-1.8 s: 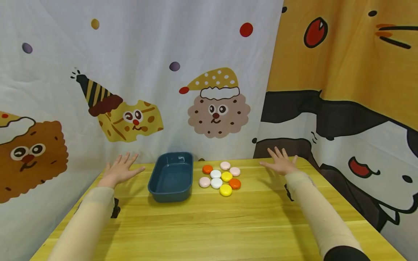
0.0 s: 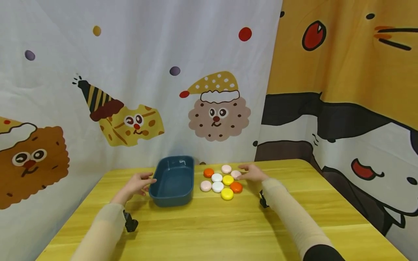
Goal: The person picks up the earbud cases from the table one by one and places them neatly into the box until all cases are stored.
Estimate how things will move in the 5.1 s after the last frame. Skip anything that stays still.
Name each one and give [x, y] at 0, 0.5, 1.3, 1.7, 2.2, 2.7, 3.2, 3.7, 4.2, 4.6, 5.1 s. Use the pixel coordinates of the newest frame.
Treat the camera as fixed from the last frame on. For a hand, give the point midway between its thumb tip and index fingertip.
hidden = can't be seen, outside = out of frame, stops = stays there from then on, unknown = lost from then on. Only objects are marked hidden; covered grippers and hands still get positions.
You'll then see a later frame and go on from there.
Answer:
pink earbud case: [236, 175] [236, 175] [236, 175] [235, 174] [238, 172] [239, 166] [233, 162] [233, 154] [227, 152] [222, 151] [216, 152]
right hand: [239, 173] [237, 175] [236, 176] [236, 176] [238, 174] [240, 168] [234, 163] [234, 155] [228, 153] [222, 152] [216, 153]

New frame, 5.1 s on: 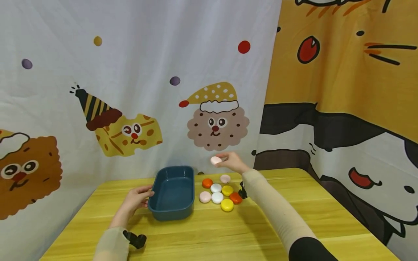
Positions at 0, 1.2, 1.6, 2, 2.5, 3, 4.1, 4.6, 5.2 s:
pink earbud case: [216, 160] [202, 156] [198, 156] [196, 157] [191, 158] [185, 160] [177, 165] [174, 169] [174, 173]
right hand: [216, 162] [203, 157] [199, 157] [195, 158] [191, 159] [185, 162] [177, 166] [174, 170] [174, 175]

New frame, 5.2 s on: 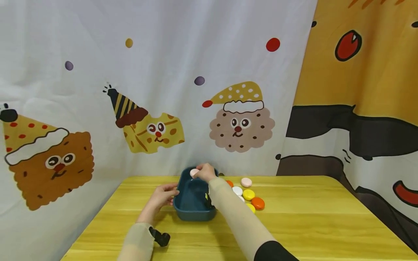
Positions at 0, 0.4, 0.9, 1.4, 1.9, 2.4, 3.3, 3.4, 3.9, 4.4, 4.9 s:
pink earbud case: [195, 173] [194, 175] [193, 181] stops
right hand: [195, 174] [194, 176] [195, 179] [199, 168] [218, 163] [241, 175] [257, 195] [257, 196] [257, 201] [256, 204] [256, 205]

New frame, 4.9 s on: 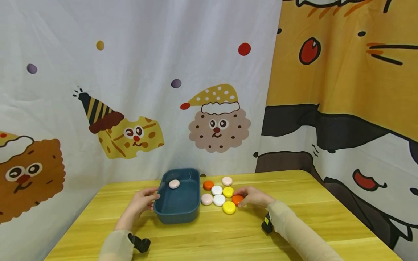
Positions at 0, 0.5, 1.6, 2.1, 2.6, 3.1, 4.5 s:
orange earbud case: [238, 200] [238, 196] [231, 176] [223, 171] [215, 170] [206, 170] [190, 172]
right hand: [237, 202] [237, 197] [230, 177] [223, 171] [214, 171] [206, 171] [189, 172]

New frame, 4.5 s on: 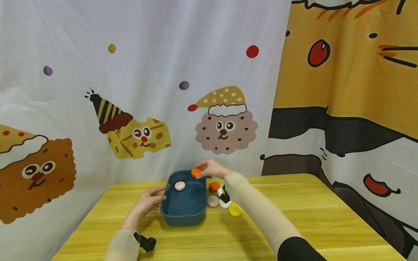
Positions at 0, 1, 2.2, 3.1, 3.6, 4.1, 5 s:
orange earbud case: [197, 173] [187, 174] [181, 177] [179, 182] [178, 185] [177, 194] [177, 194]
right hand: [195, 173] [185, 175] [179, 178] [177, 182] [177, 186] [176, 188] [193, 170]

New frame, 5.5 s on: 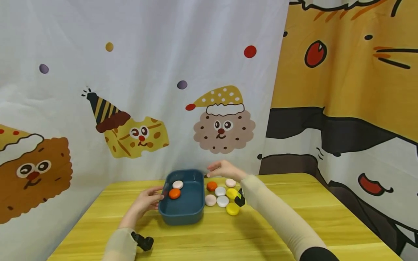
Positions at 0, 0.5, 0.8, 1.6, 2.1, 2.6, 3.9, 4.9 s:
yellow earbud case: [233, 209] [233, 209] [233, 209] [233, 208] [233, 209] [234, 208] [236, 185] [225, 184]
right hand: [207, 173] [224, 189] [229, 199] [230, 210] [231, 210] [232, 209] [235, 186] [223, 185]

